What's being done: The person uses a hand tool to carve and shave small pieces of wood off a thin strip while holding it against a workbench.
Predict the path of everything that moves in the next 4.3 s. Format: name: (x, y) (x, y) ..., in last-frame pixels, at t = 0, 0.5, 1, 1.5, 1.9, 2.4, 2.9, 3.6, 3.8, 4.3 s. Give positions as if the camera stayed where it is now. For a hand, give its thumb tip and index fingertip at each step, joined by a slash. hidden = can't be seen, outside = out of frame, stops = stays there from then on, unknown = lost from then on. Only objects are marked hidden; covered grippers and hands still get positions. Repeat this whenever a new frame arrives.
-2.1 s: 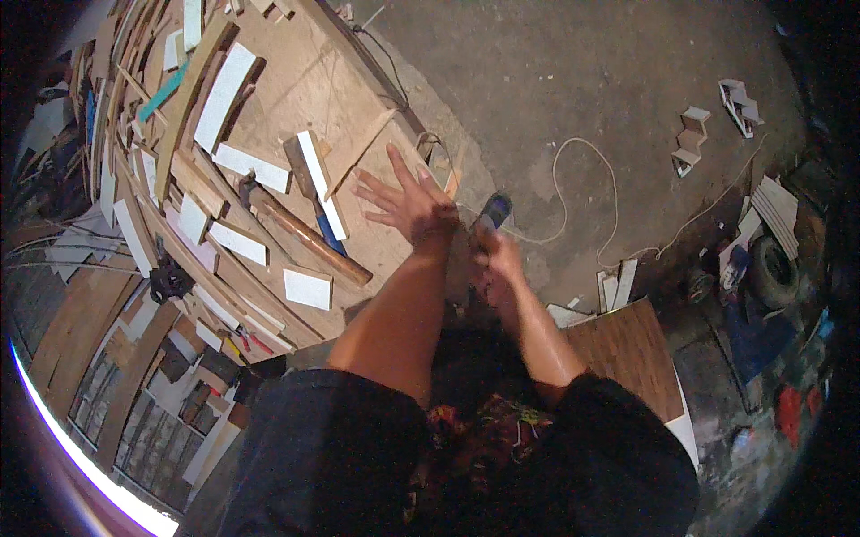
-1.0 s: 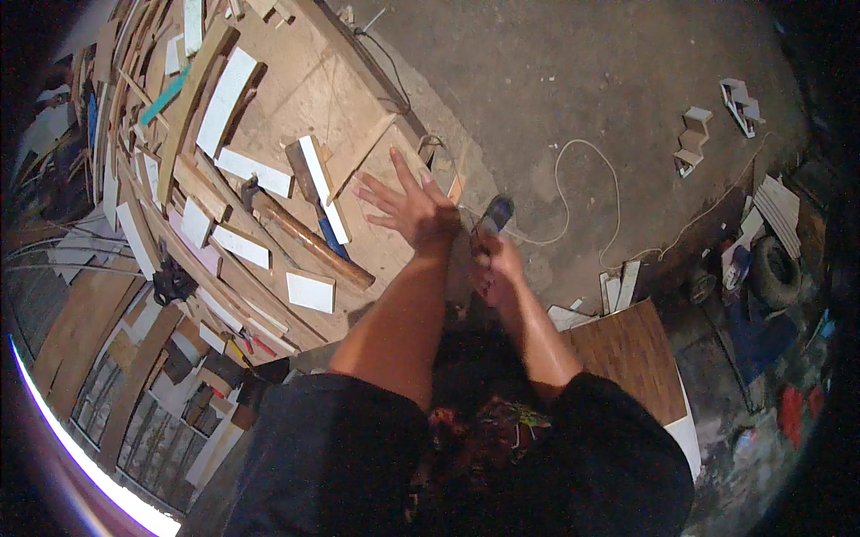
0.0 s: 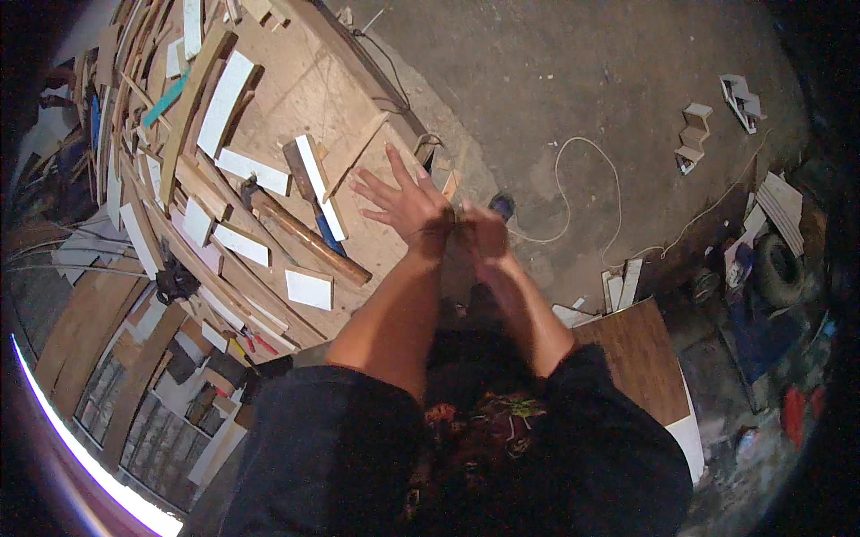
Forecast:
short wooden strip: (449, 188) (448, 192) (440, 202) (416, 310) (390, 509) outside outside outside outside outside
thin hacksaw blade: (454, 208) (452, 194) (462, 229) (430, 204) (411, 297) (402, 355) (361, 385) (339, 363) (338, 363) (364, 366)
left hand: (422, 176)/(387, 152) (421, 174)/(385, 150) (423, 171)/(387, 148) (391, 186)/(410, 165) (373, 277)/(411, 239) (347, 346)/(408, 340) (287, 368)/(348, 389) (268, 404)/(334, 418) (274, 414)/(329, 424) (308, 379)/(349, 353)
right hand: (466, 216)/(467, 228) (464, 209)/(463, 225) (472, 222)/(471, 239) (449, 242)/(450, 240) (444, 339)/(451, 324) (441, 383)/(448, 367) (401, 402)/(408, 399) (374, 392)/(384, 390) (369, 393)/(377, 390) (387, 392)/(392, 380)

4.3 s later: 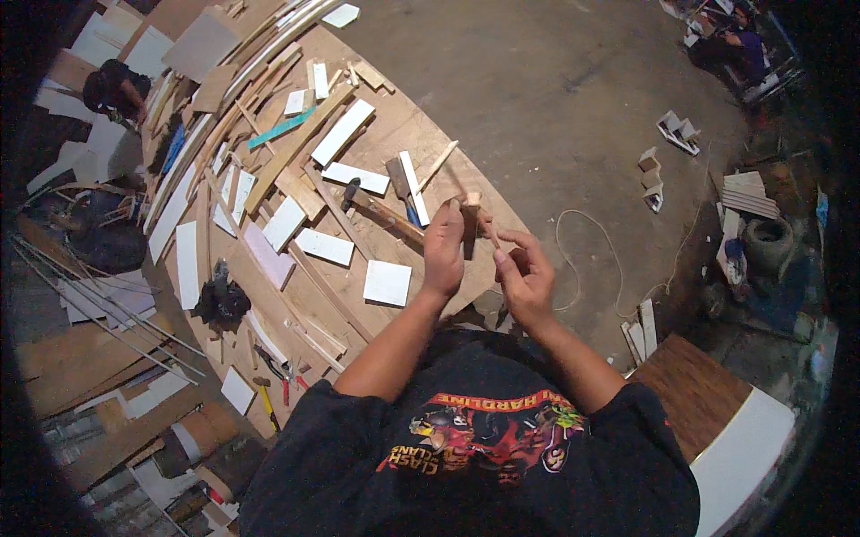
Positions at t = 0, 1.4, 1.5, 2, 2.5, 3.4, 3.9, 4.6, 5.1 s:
short wooden strip: (470, 224) (490, 258) (482, 263) (522, 228) stops
thin hacksaw blade: (481, 219) (497, 248) (490, 253) (484, 260) (507, 255) (493, 234) (495, 238) (525, 243) (521, 232)
square white block: (387, 282) (387, 282) (387, 282) (386, 277) (457, 283) (482, 261) (476, 267) (506, 252) (521, 249)
left hand: (446, 207)/(473, 198) (482, 270)/(478, 257) (477, 278)/(472, 265) (409, 277)/(372, 257) (475, 288)/(446, 259) (485, 266)/(469, 238) (474, 236)/(465, 241) (503, 220)/(495, 224) (511, 217)/(499, 218)
right hand: (498, 253)/(501, 236) (500, 281)/(502, 259) (493, 287)/(496, 265) (493, 295)/(491, 272) (513, 287)/(513, 265) (495, 269)/(497, 249) (498, 278)/(499, 258) (523, 274)/(528, 252) (527, 271)/(528, 248)

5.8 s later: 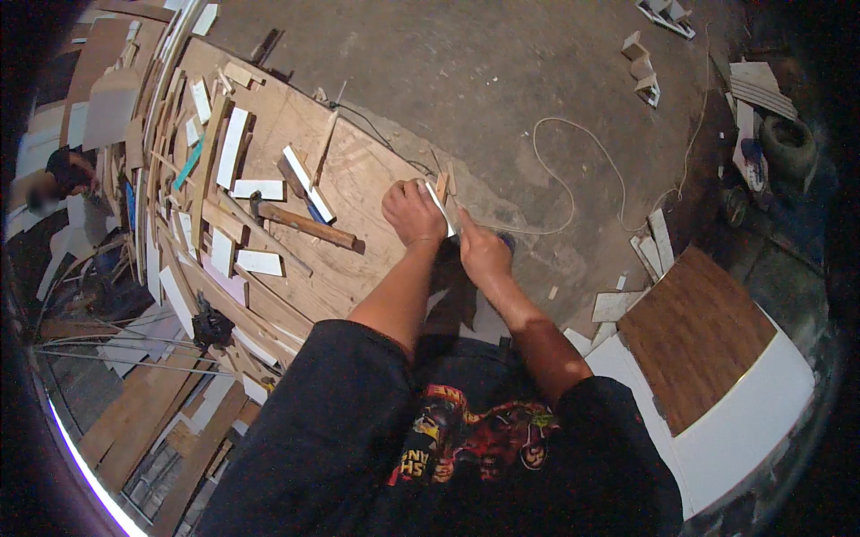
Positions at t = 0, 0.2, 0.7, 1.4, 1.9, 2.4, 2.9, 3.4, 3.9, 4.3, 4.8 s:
thin hacksaw blade: (450, 192) (447, 186) (447, 186) (442, 171) (443, 177) (451, 200) (448, 186) (445, 174) (454, 200) (445, 174) (445, 176)
right hand: (465, 234)/(460, 208) (465, 236)/(460, 210) (462, 246)/(462, 208) (450, 226)/(452, 192) (457, 240)/(457, 206) (456, 242)/(458, 203) (464, 241)/(462, 200) (455, 239)/(455, 200) (462, 249)/(464, 216) (460, 241)/(458, 202) (458, 241)/(454, 199)

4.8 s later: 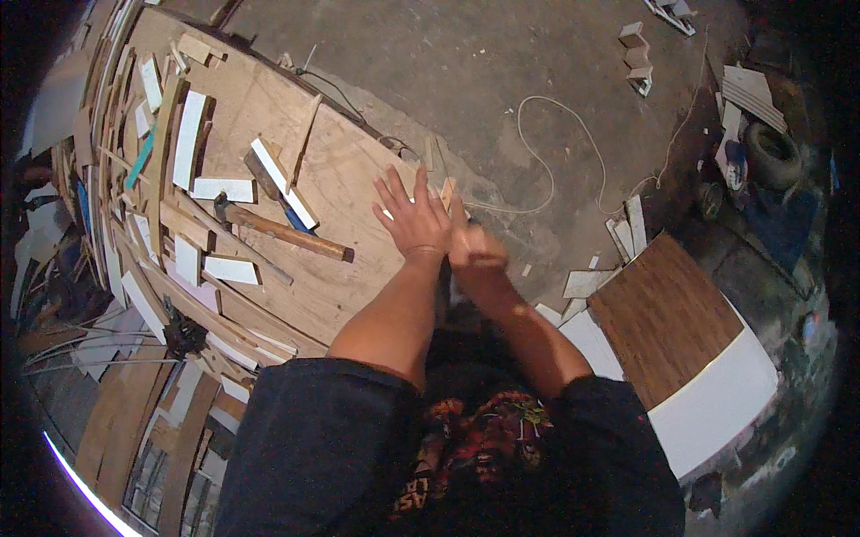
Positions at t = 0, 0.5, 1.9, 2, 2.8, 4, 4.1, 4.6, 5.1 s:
thin hacksaw blade: (446, 179) (452, 210) (446, 171) (449, 179) (457, 208) (454, 213) (460, 222) (458, 216) (456, 203)
right hand: (458, 250)/(457, 206) (458, 265)/(462, 244) (459, 246)/(460, 203) (459, 244)/(458, 201) (463, 270)/(466, 227) (461, 238)/(462, 199) (463, 260)/(467, 220) (468, 246)/(464, 210) (461, 244)/(460, 204)

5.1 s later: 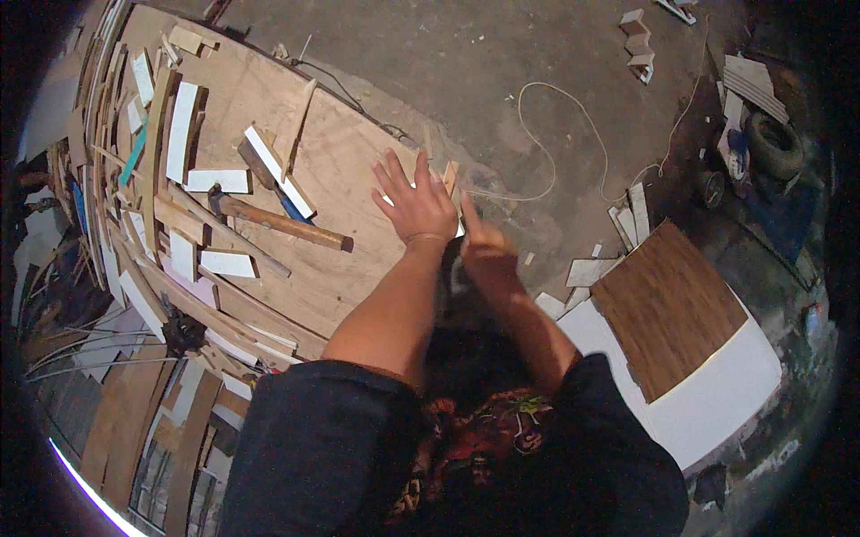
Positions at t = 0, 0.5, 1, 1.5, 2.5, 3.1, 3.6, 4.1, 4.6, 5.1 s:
thin hacksaw blade: (458, 188) (457, 194) (456, 194) (456, 189) (458, 202) (459, 193) (460, 196) (460, 195) (455, 190) (445, 156)
right hand: (464, 230)/(462, 188) (468, 227)/(463, 183) (469, 221)/(469, 180) (469, 239)/(463, 202) (469, 245)/(465, 209) (469, 234)/(470, 197) (475, 245)/(470, 209) (475, 229)/(464, 198) (464, 228)/(462, 187) (455, 225)/(460, 186)

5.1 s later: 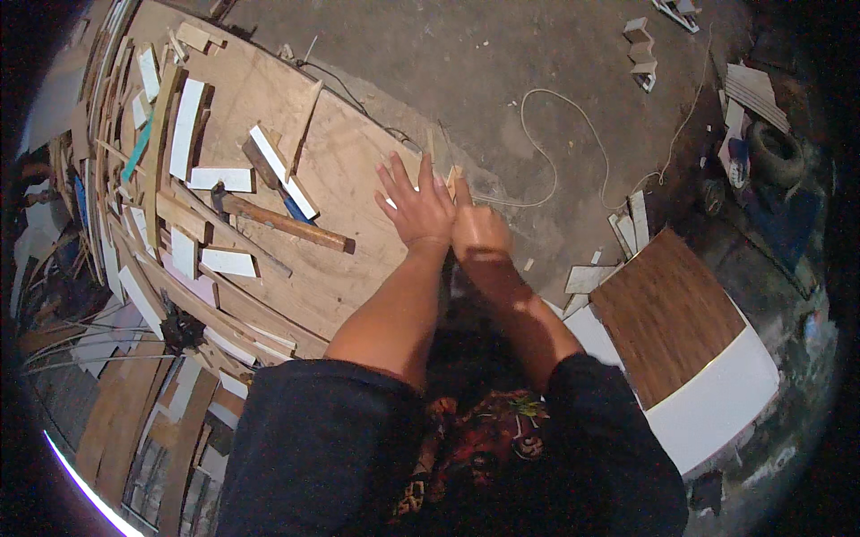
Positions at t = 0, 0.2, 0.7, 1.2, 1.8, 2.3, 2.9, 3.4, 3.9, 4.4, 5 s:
thin hacksaw blade: (450, 158) (463, 193) (475, 211) (462, 194) (459, 189) (458, 192) (463, 200) (459, 192) (461, 182) (456, 187) (459, 195)
right hand: (459, 227)/(465, 188) (470, 252)/(474, 215) (485, 269)/(486, 218) (465, 246)/(472, 212) (439, 243)/(448, 218) (465, 234)/(469, 208) (474, 259)/(481, 220) (471, 238)/(471, 199) (475, 227)/(474, 187) stops

